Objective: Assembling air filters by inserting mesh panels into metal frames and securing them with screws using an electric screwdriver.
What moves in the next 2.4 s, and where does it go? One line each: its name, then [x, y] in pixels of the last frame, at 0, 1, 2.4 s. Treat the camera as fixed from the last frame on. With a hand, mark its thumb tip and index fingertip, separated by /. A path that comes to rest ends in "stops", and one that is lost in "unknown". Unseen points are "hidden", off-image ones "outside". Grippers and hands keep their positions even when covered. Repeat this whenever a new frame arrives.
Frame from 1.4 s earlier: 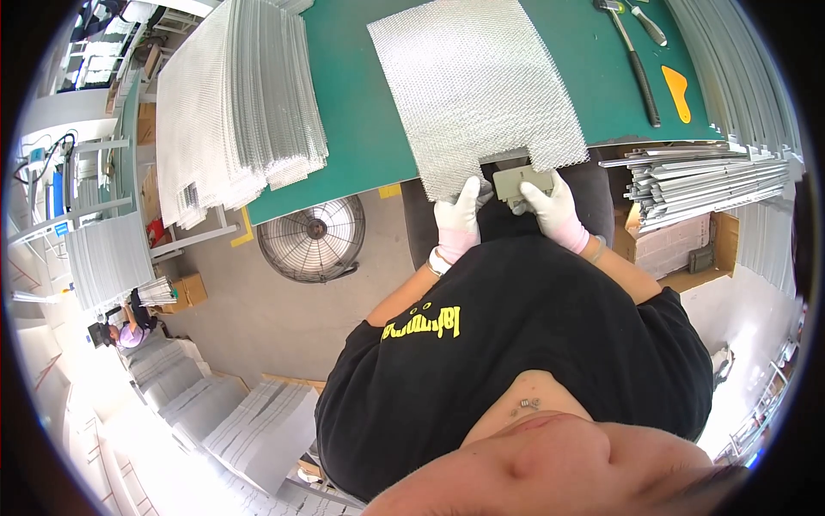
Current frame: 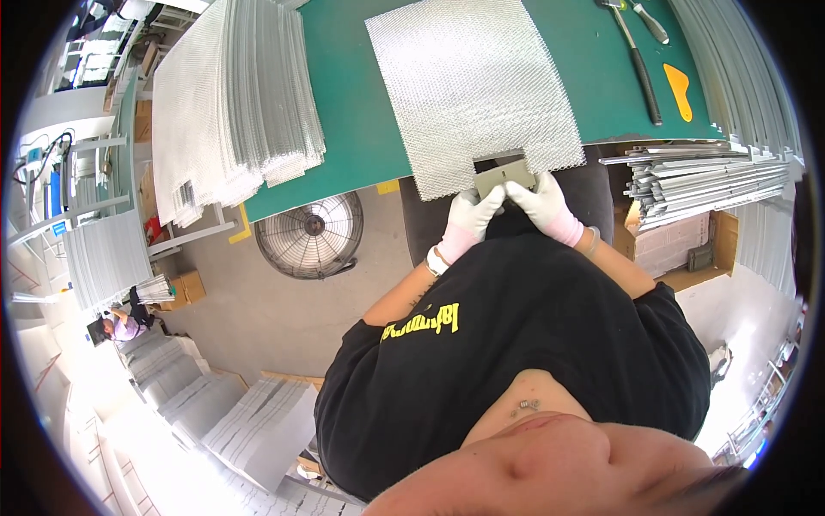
notched silver mesh panel: [472, 90] [478, 84] [542, 37]
gray-green plastic latch: [504, 178] [532, 183] [541, 98]
left hand: [493, 183]/[499, 181] [508, 137]/[513, 102] outside
right hand: [511, 178]/[506, 167] [524, 168]/[506, 169] [605, 172]/[601, 163]

